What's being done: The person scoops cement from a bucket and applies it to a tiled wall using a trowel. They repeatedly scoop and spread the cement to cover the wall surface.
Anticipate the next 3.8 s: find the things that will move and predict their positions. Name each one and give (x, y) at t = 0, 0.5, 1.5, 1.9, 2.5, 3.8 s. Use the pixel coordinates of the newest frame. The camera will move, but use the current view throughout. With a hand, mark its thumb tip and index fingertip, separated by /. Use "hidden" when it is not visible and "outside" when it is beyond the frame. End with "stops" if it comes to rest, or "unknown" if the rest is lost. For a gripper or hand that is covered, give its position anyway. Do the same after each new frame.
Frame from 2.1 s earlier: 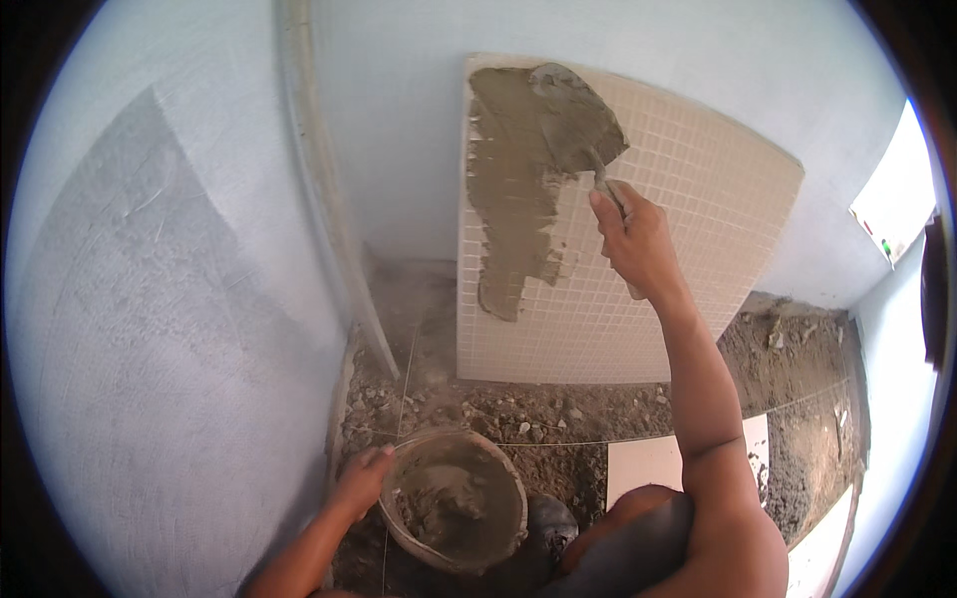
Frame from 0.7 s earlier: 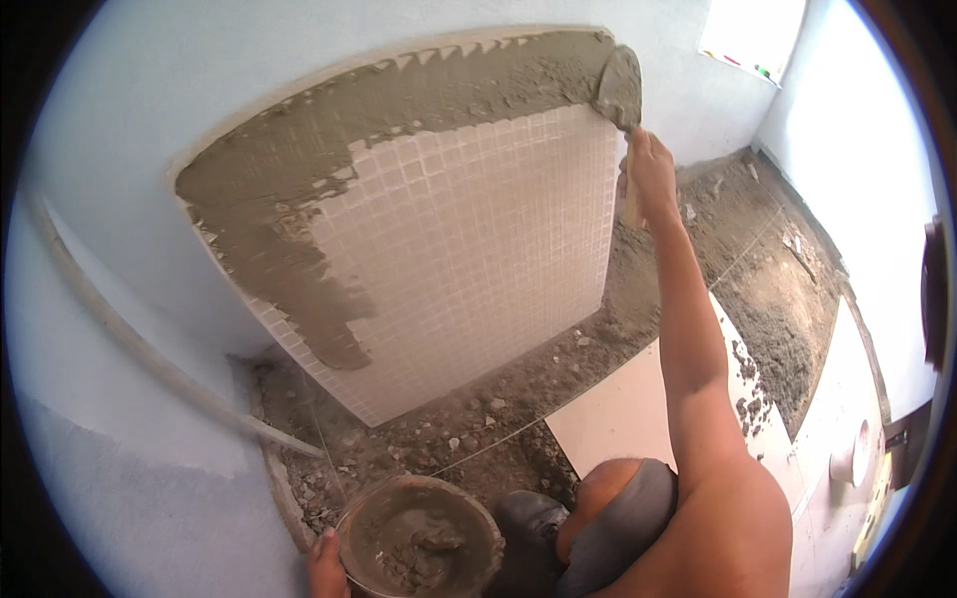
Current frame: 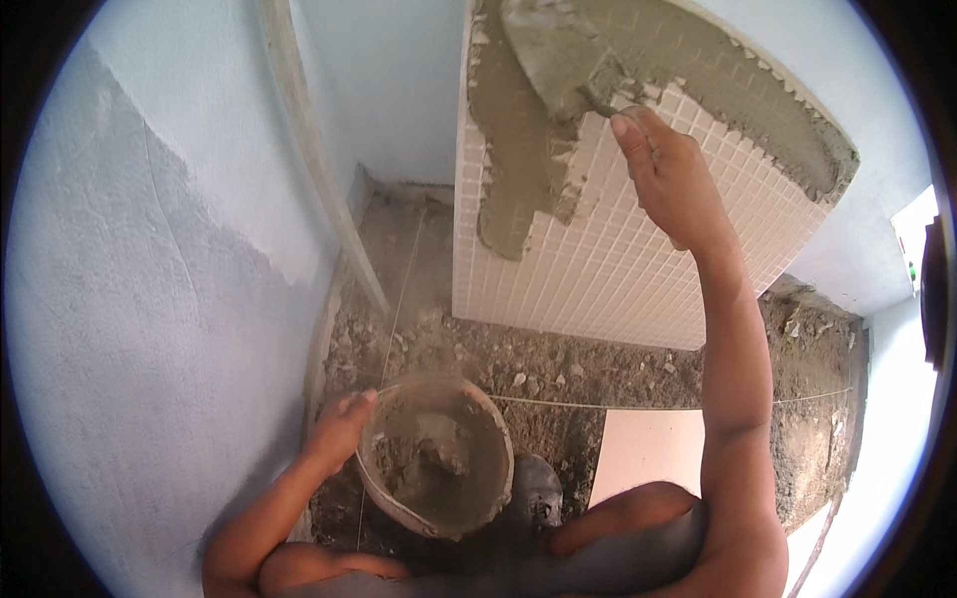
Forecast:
steel trowel with wooden handle: (576, 78) (509, 282) (574, 125) (523, 303) (512, 417) (485, 461)
right hand: (622, 131)/(629, 136) (547, 312)/(558, 296) (590, 201)/(603, 185) (556, 335)/(565, 320) (573, 415)/(567, 395) (536, 466)/(528, 445)

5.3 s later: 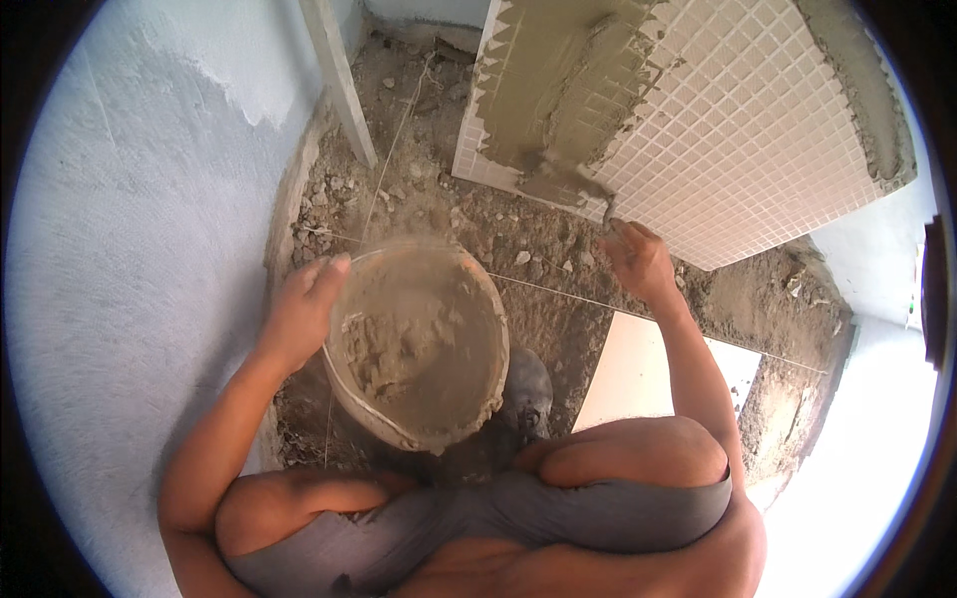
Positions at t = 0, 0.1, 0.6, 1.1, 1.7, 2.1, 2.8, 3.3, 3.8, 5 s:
steel trowel with wooden handle: (576, 187) (599, 163) (540, 161) (514, 164) (606, 225) (672, 102) (778, 152) (470, 334) (426, 353) (671, 221)
left hand: (338, 262)/(340, 267) (339, 262)/(343, 269) (341, 261)/(347, 274) (346, 257)/(345, 269) (339, 256)/(338, 261) (341, 255)/(330, 259) (331, 267)/(323, 270) (350, 262)/(336, 264) (358, 255)/(335, 258) (327, 261)/(315, 263)
right hand: (608, 244)/(616, 222) (610, 235)/(622, 213) (562, 228)/(573, 206) (547, 211)/(559, 191) (637, 266)/(643, 244) (692, 182)/(706, 161) (775, 215)/(772, 206) (550, 324)/(542, 303) (497, 352)/(473, 322) (688, 273)/(697, 256)

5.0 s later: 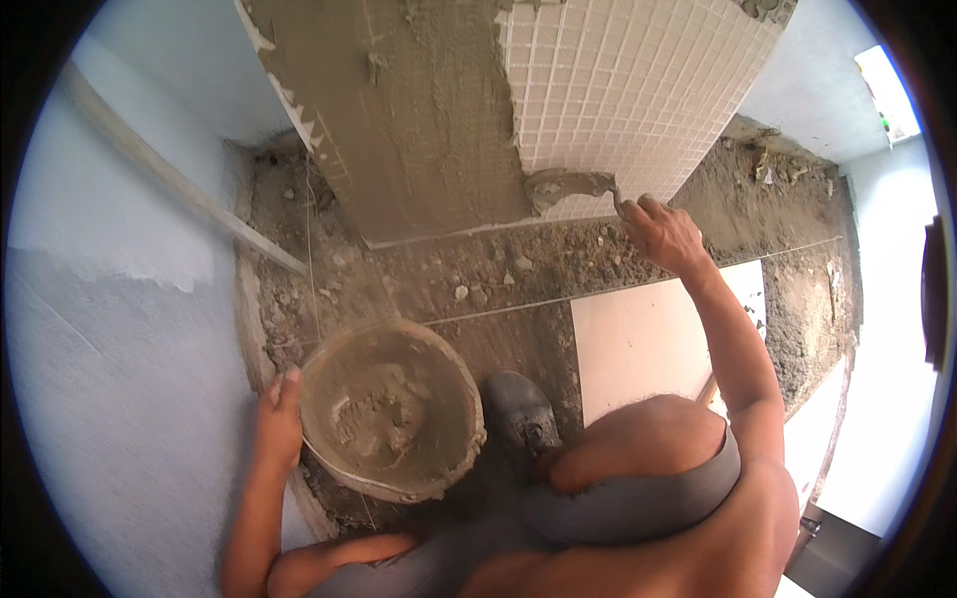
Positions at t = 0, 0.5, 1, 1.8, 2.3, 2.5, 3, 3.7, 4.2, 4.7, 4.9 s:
steel trowel with wooden handle: (586, 187) (602, 23) (564, 196) (665, 220) (572, 107) outside (720, 33) (706, 95) (628, 191) (760, 2) outside
right hand: (628, 228)/(629, 206) (647, 97)/(650, 78) (618, 226)/(621, 211) (688, 236)/(687, 223) (607, 163)/(622, 141) (617, 82)/(635, 64) (722, 85)/(716, 92) (701, 138)/(671, 145) (631, 214)/(606, 225) (754, 35)/(738, 57) (678, 1)/(669, 37)

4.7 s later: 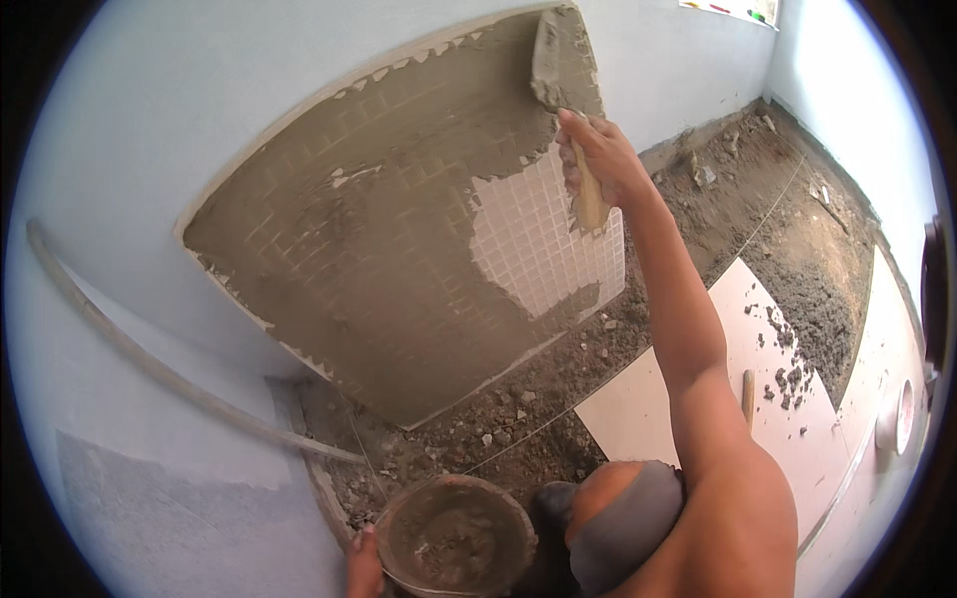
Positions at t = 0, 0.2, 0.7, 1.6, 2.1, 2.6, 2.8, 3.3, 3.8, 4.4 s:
steel trowel with wooden handle: (550, 82) (473, 118) (268, 272) (571, 239) (483, 516) (487, 523) (486, 538) (483, 551) (474, 443) (602, 316)
left hand: (367, 531)/(371, 526) (369, 527)/(376, 529) (378, 527)/(389, 528) (368, 527)/(377, 528) (373, 526)/(381, 529) (385, 516)/(380, 524) (387, 513)/(383, 520) (379, 514)/(381, 520) (360, 528)/(371, 531) (358, 526)/(372, 526)
right hand: (563, 119)/(567, 147) (484, 163)/(503, 187) (307, 304)/(341, 285) (559, 281)/(569, 292) (527, 470)/(509, 458) (517, 487)/(510, 481) (512, 500)/(517, 495) (513, 524)/(520, 514) (529, 465)/(517, 452) (575, 366)/(585, 359)

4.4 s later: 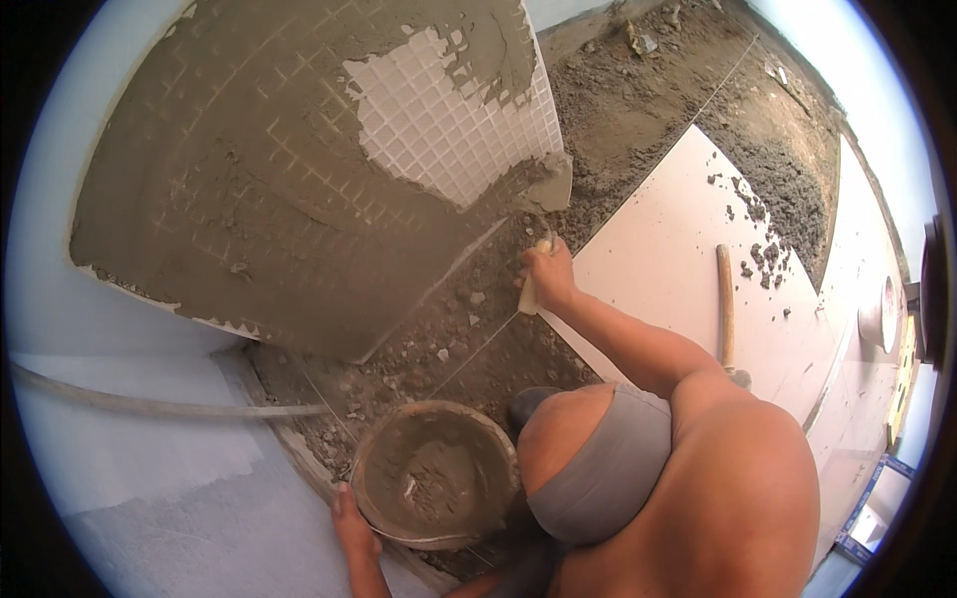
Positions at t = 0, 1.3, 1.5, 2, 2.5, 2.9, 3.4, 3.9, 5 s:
steel trowel with wooden handle: (546, 194) (543, 179) (537, 190) (481, 111) (511, 216) (434, 170) (380, 205) (324, 162) (578, 141)
round cement bucket: (437, 474) (431, 475) (427, 474) (404, 470) (386, 456) (384, 460) (412, 473) (422, 482) (428, 483)
right hand: (526, 254)/(535, 245) (524, 223)/(531, 224) (520, 222)/(528, 224) (472, 182)/(488, 172) (486, 240)/(495, 242) (421, 233)/(438, 227) (404, 271)/(413, 258) (379, 213)/(399, 202) (582, 145)/(581, 146)

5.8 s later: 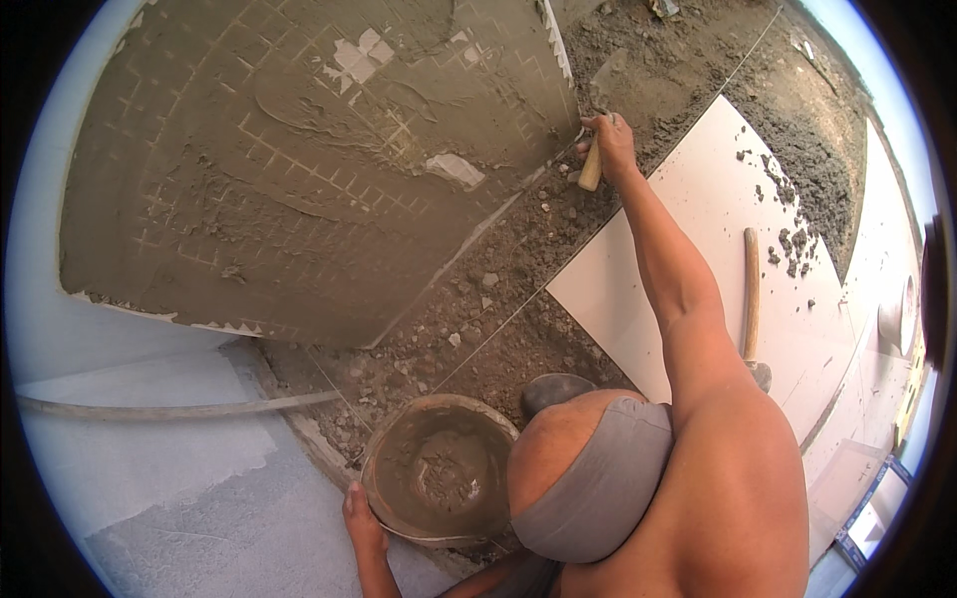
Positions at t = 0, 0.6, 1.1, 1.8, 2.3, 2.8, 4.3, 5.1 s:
steel trowel with wooden handle: (603, 102) (600, 97) (525, 139) (468, 443) (472, 474) (518, 204) (522, 120) (532, 135)
round cement bucket: (441, 469) (444, 471) (451, 469) (460, 462) (462, 455) (455, 463) stops
left hand: (353, 484)/(368, 476) (353, 485)/(368, 477) (355, 479)/(364, 479) (375, 465)/(378, 465) (372, 465)/(377, 463) (366, 472)/(382, 467) stops
right hand: (596, 119)/(593, 120) (595, 122)/(594, 124) (566, 194)/(566, 175) (495, 421)/(498, 416) (510, 453)/(510, 444) (576, 226)/(561, 204) (563, 149)/(550, 173) (553, 159)/(533, 184)

